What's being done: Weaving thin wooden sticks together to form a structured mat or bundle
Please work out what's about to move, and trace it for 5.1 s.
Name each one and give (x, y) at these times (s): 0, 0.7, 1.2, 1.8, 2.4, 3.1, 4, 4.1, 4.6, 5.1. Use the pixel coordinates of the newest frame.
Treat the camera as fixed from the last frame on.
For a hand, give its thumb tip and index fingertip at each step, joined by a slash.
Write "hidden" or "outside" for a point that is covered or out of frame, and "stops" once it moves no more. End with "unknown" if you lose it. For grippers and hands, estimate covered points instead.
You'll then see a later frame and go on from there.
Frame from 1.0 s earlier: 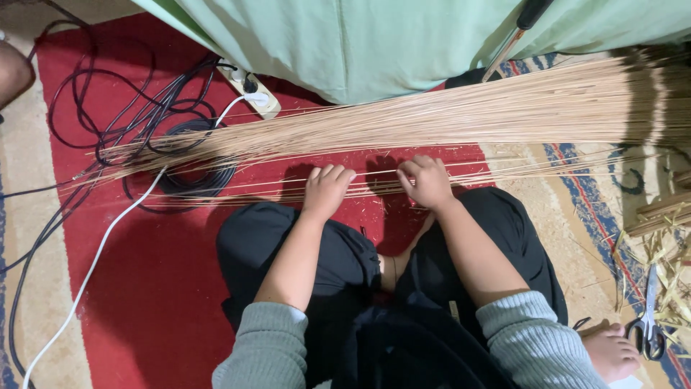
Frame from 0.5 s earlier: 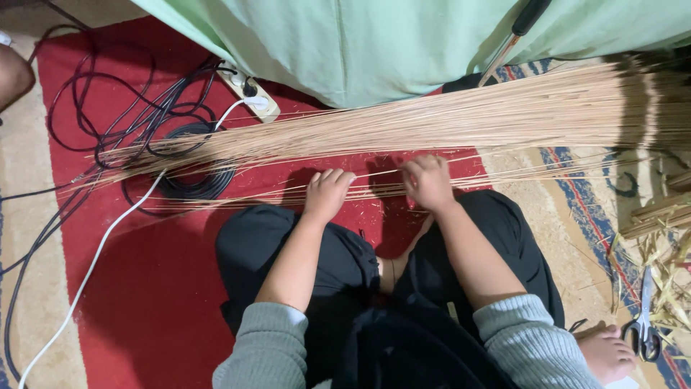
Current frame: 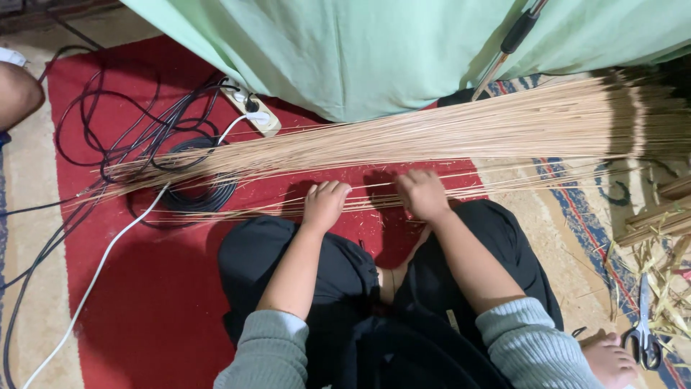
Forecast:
single thin wooden stick: (375, 185) (373, 167) (372, 163) (374, 165) (383, 159) (371, 181) (370, 187) stops
left hand: (348, 192)/(347, 190) (320, 178)/(319, 178) (324, 175)/(322, 171) (290, 162)/(293, 158) (312, 169)/(309, 167) (337, 182)/(340, 180) (349, 191)/(347, 188) (349, 191)/(346, 188) (348, 198)/(347, 191) (348, 199)/(347, 192)
right hand: (400, 185)/(400, 184) (429, 171)/(428, 170) (420, 167)/(418, 165) (420, 174)/(411, 171) (458, 155)/(444, 151) (405, 179)/(399, 175) (392, 188)/(393, 185) stops

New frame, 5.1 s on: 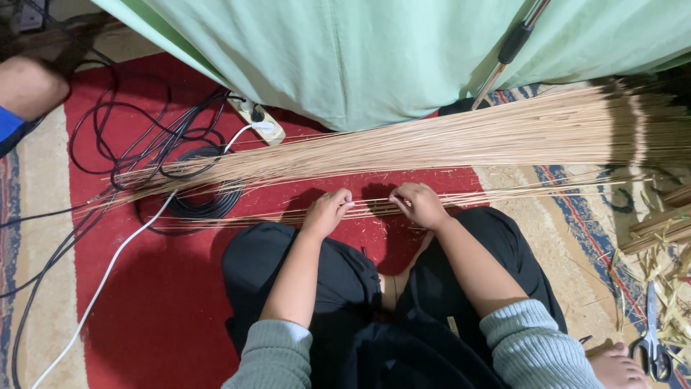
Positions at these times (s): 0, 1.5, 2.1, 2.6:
left hand: (351, 207)/(350, 201) (333, 194)/(333, 191) (340, 196)/(341, 192) (341, 198)/(339, 199)
right hand: (391, 200)/(393, 196) (402, 190)/(403, 187) (397, 193)/(399, 190) (396, 195)/(399, 192)

